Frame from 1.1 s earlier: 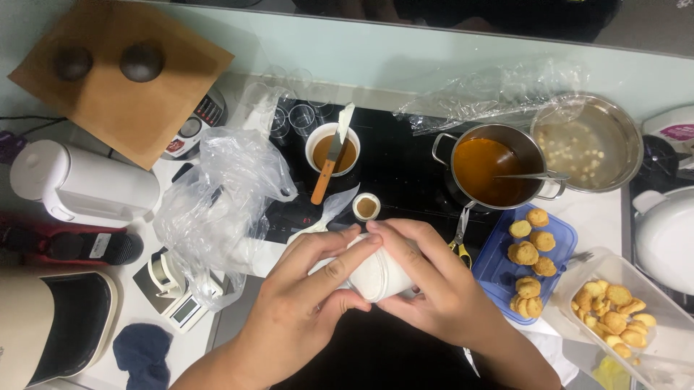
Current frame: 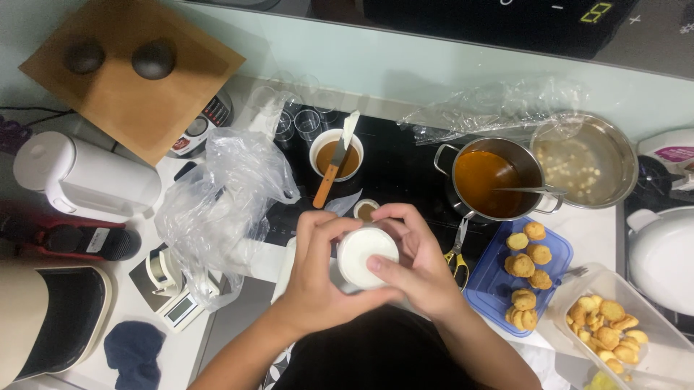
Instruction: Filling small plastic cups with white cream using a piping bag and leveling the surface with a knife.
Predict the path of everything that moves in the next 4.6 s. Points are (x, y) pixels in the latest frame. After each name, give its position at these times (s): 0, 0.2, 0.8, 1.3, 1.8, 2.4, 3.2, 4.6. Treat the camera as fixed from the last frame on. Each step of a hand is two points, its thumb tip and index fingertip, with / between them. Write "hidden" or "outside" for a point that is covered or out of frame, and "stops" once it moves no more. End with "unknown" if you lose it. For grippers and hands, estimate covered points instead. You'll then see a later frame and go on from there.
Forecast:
small plastic cup of white cream: (368, 258) (375, 277) (407, 291) (399, 289) (380, 287) (363, 263) (335, 236) (272, 222)
dark blue cloth: (134, 353) (134, 353) (134, 353) (134, 353) (134, 353) (134, 353) (130, 345) (112, 367)
left hand: (385, 291)/(355, 221) (361, 340)/(368, 224) (410, 335)/(416, 248) (402, 313)/(399, 264) (382, 329)/(354, 232) (340, 331)/(279, 221) (148, 359)/(140, 357) (163, 279)/(164, 281)
right hand: (373, 262)/(373, 216) (395, 271)/(368, 229) (418, 275)/(361, 242) (435, 266)/(394, 247) (407, 243)/(360, 237) (382, 254)/(362, 228) (339, 235)/(347, 210) (278, 209)/(274, 209)

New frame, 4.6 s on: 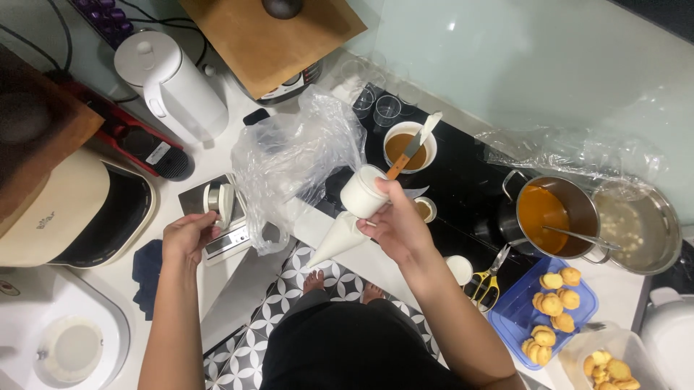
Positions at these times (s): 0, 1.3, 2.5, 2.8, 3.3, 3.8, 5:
small plastic cup of white cream: (365, 192) (346, 218) (343, 243) (346, 245) (335, 259) (362, 255) (342, 242)
left hand: (212, 214)/(211, 217) (200, 232)/(197, 233) (319, 266)/(308, 269) (323, 266)/(300, 279) (319, 267)/(308, 245) (207, 214)/(206, 222) (182, 220)/(178, 225)
right hand: (381, 181)/(366, 181) (352, 216)/(357, 196) (345, 250)/(361, 212) (356, 242)/(352, 211) (351, 247)/(333, 229) (367, 253)/(356, 226) (360, 211)/(325, 219)

